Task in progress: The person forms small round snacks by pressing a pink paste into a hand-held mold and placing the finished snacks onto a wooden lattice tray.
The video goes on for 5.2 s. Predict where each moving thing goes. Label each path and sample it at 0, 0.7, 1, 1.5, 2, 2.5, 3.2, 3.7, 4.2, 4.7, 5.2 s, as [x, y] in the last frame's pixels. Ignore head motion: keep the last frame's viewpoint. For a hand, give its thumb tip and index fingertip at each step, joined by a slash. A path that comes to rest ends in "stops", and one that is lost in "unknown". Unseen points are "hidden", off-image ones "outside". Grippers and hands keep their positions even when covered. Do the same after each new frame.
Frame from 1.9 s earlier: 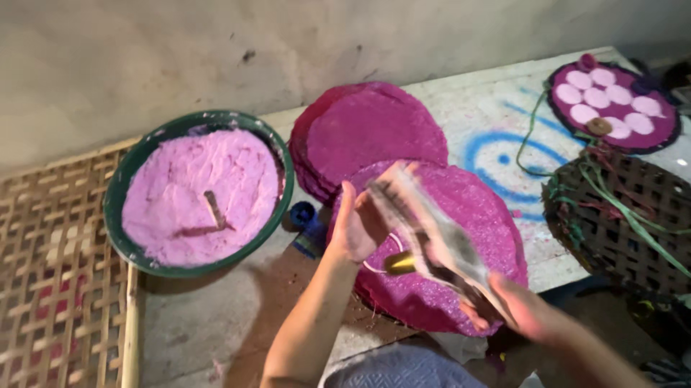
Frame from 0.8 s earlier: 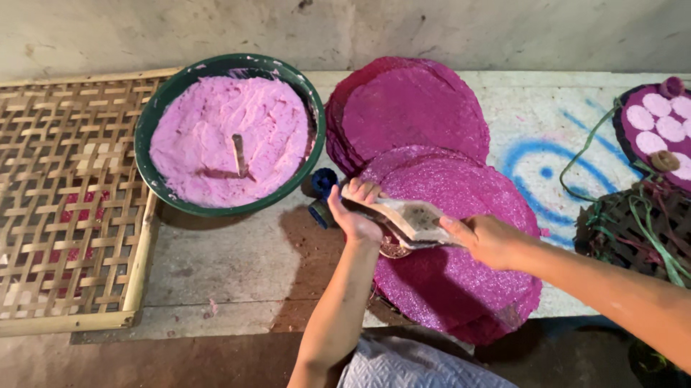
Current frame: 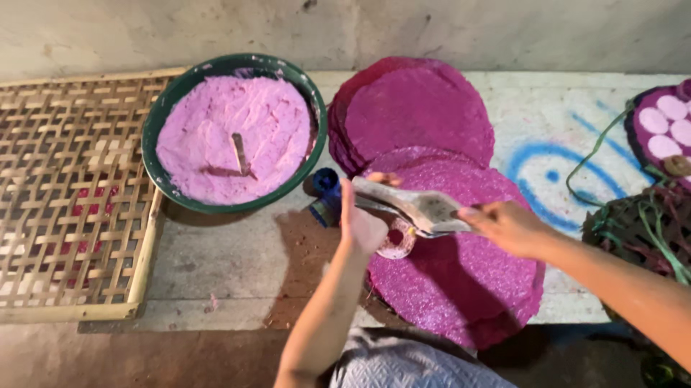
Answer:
wooden dough press: [421, 212] [456, 340] [408, 291] [398, 257] [388, 250] [382, 245] [329, 224] [321, 236] [318, 233] [319, 226] [369, 219]
white ring mold: [394, 238] [394, 238] [394, 238] [394, 238] [394, 238] [394, 238] [400, 243] [424, 241] [431, 237] [461, 213] [465, 215]
pink dough snack with hole: [394, 238] [394, 238] [394, 238] [394, 238] [394, 238] [394, 238] [394, 238] [394, 238] [394, 238] [394, 238] [408, 213]
left hand: [352, 185]/[375, 189] [417, 322]/[428, 313] [340, 298]/[356, 293] [381, 300]/[391, 286] [370, 290]/[380, 279] [369, 281]/[375, 272] [331, 259]/[330, 251] [330, 265]/[328, 254] [329, 259]/[328, 253] [333, 256]/[331, 246] [378, 247]/[377, 237]
right hand: [463, 216]/[483, 245] [536, 366]/[519, 358] [542, 272]/[539, 258] [487, 274]/[475, 275] [488, 250]/[449, 261] [484, 244]/[454, 234] [395, 271]/[412, 216] [417, 262]/[426, 234] [439, 259]/[438, 252] [442, 240]/[455, 215] [405, 228]/[409, 214]

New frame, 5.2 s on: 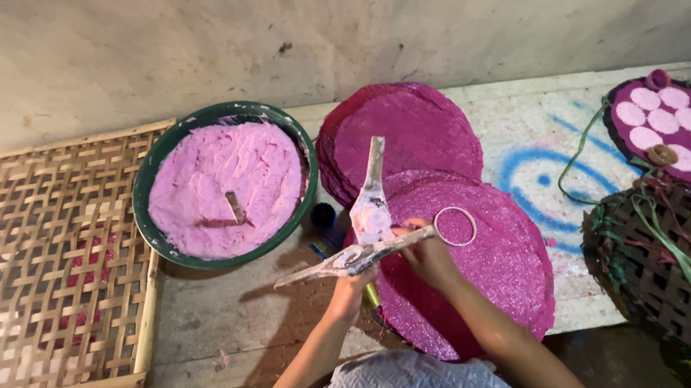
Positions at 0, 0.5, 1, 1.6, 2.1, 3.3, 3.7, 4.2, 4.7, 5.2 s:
wooden dough press: [362, 242] [358, 240] [360, 241] [361, 235] [398, 222] [74, 270] [99, 195] [153, 172] [78, 161] [169, 184]
wooden spatula stick: [234, 207] [234, 207] [234, 207] [234, 207] [234, 207] hidden [192, 120] [186, 146] [179, 175] [192, 181]
pink dough snack with hole: [399, 233] [414, 252] [424, 221] [427, 244] [453, 250] outside [19, 223] [99, 189] outside hidden
left hand: [375, 269]/[373, 259] [373, 267]/[371, 259] [373, 265]/[372, 258] [376, 262]/[376, 258] [414, 241]/[392, 219] [110, 287]/[110, 290] [126, 210]/[123, 209] [176, 188]/[174, 184] [91, 163]/[99, 160] [178, 200]/[170, 168]
right hand: [399, 246]/[401, 231] [419, 259]/[414, 253] [419, 231]/[420, 233] [429, 242]/[427, 241] [457, 263]/[432, 234] [253, 201]/[260, 198] [239, 133]/[241, 127] [219, 163]/[201, 147] [220, 191]/[219, 187] [179, 201]/[186, 193]

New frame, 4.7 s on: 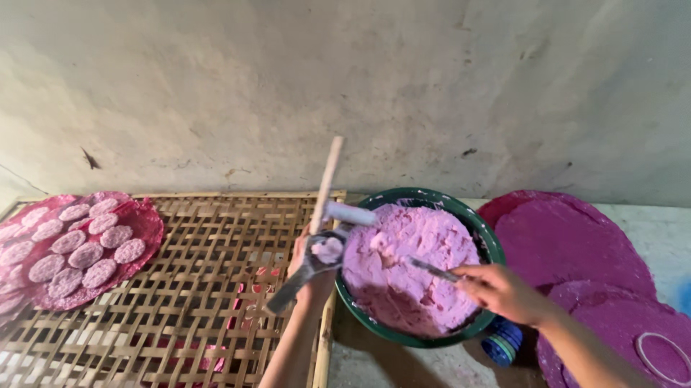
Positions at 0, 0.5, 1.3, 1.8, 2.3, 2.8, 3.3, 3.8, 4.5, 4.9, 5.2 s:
wooden dough press: [324, 235] [405, 272] [388, 249] [415, 271] [376, 268] [400, 292] [395, 248] [379, 222] outside outside outside
white ring mold: [664, 357] [664, 357] [664, 357] [664, 357] [664, 357] [664, 357] [664, 357] [664, 357] [664, 357] [664, 357] [671, 369]
wooden spatula stick: [434, 269] [443, 276] [458, 285] [462, 304] [440, 300] [441, 314] [443, 324] [463, 314] [441, 296] stops
left hand: [338, 240]/[338, 237] [415, 289]/[406, 257] [395, 271]/[385, 237] [399, 279]/[403, 237] [393, 293]/[385, 275] [411, 307]/[404, 281] [402, 273]/[392, 229] [396, 239]/[389, 230] outside outside [682, 385]/[685, 357]
right hand: [458, 289]/[445, 282] [448, 298]/[448, 290] [462, 311]/[452, 292] [479, 310]/[469, 314] [501, 313]/[477, 295] [456, 329]/[453, 319] [461, 342]/[452, 322] [473, 336]/[463, 316] outside outside outside

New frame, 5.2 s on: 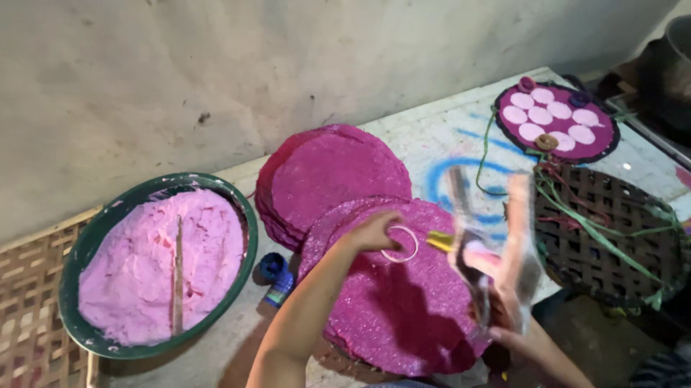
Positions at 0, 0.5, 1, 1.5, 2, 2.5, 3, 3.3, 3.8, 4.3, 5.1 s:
wooden dough press: [491, 259] [539, 264] [368, 293] [373, 259] [337, 256] [353, 251] [354, 266] [353, 253] [361, 264] [472, 290] [481, 308]
white ring mold: [399, 244] [359, 243] [360, 296] stops
left hand: [404, 254]/[406, 229] [361, 265]/[360, 257] [293, 230]/[339, 210] [297, 235]/[315, 217] [287, 228]/[295, 223] [310, 219]/[320, 216] [306, 226]/[321, 224] [302, 215]/[323, 214] [285, 219]/[325, 217] [370, 325]/[333, 292] [351, 310]/[342, 302]
right hand: [491, 335]/[480, 285] [515, 333]/[506, 290] [450, 327]/[411, 347] [451, 294]/[451, 321] [392, 280]/[403, 316] [404, 276]/[412, 300] [404, 289]/[415, 327] [404, 279]/[408, 306] [420, 308]/[408, 322] [510, 347]/[455, 321] [519, 367]/[469, 340]

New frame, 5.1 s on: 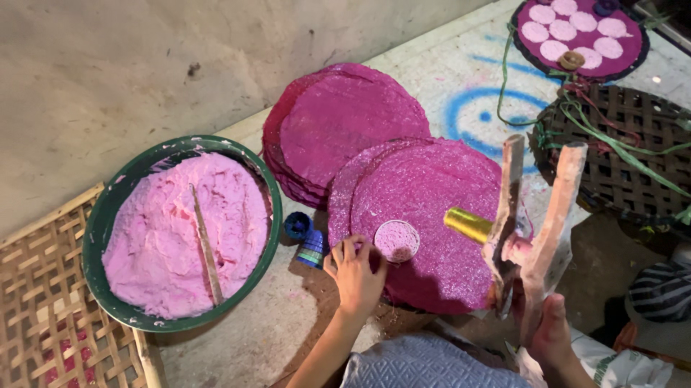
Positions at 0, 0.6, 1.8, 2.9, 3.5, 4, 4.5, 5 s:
wooden dough press: [526, 248] [548, 251] [543, 239] [524, 177] stops
white ring mold: [396, 240] [396, 240] [372, 184] [373, 198] [428, 154] [487, 176] [460, 199] [466, 196]
wooden spatula stick: [207, 246] [204, 216] [210, 242] stops
stack of round magenta mats: [426, 224] [426, 224] [426, 224] [437, 232] [360, 145] [335, 150] [334, 150] [355, 154]
round pink dough snack: [396, 240] [396, 240] [396, 240] [396, 240] [338, 184] [322, 186] [325, 190] [343, 193]
left hand: [384, 259]/[374, 252] [258, 241]/[241, 227] [383, 201]/[344, 157] [353, 242]/[353, 221] [279, 208]/[273, 186] [268, 219]/[257, 194] [269, 225]/[256, 203] [287, 227]/[276, 205]
right hand: [563, 300]/[505, 277] [580, 298]/[519, 265] [564, 285]/[513, 264] [390, 212]/[388, 208] [467, 184]/[467, 170] [478, 204]/[479, 199] [434, 229]/[440, 232] [443, 240]/[446, 228]

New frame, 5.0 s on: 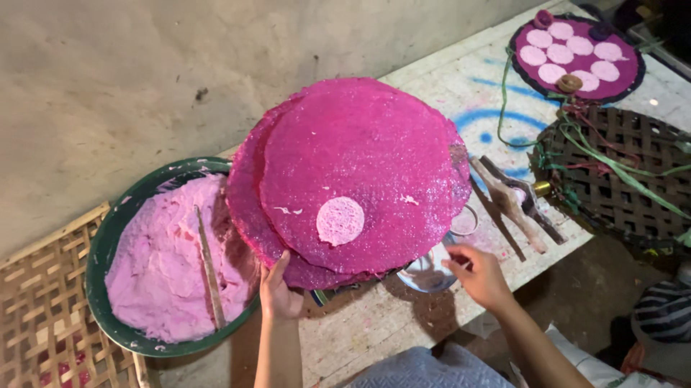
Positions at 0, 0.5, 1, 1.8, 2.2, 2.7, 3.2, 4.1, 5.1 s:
white ring mold: [424, 266] [474, 246] [375, 223] [368, 217] [351, 210] [376, 239] [359, 294] stops
stack of round magenta mats: [351, 181] [352, 189] [437, 242] [413, 228] [392, 219] [411, 243] [416, 245] [412, 252] [412, 252]
round pink dough snack: [340, 220] [346, 229] [411, 284] [406, 270] [391, 257] [419, 275] [415, 275] [405, 290] [329, 310]
left hand: [285, 254]/[275, 232] [295, 259]/[283, 238] [354, 282]/[347, 258] [329, 279]/[328, 257] [316, 271]/[311, 250] [354, 295]/[335, 276] [366, 261]/[344, 253] [353, 280]/[307, 251] [367, 302]/[368, 286]
right hand: [443, 262]/[446, 250] [484, 268]/[482, 259] [379, 240]/[370, 233] [465, 251]/[461, 240] [478, 237]/[474, 230] [436, 268]/[441, 264] [412, 284]/[424, 244] [410, 285]/[415, 273] [363, 285]/[354, 275]

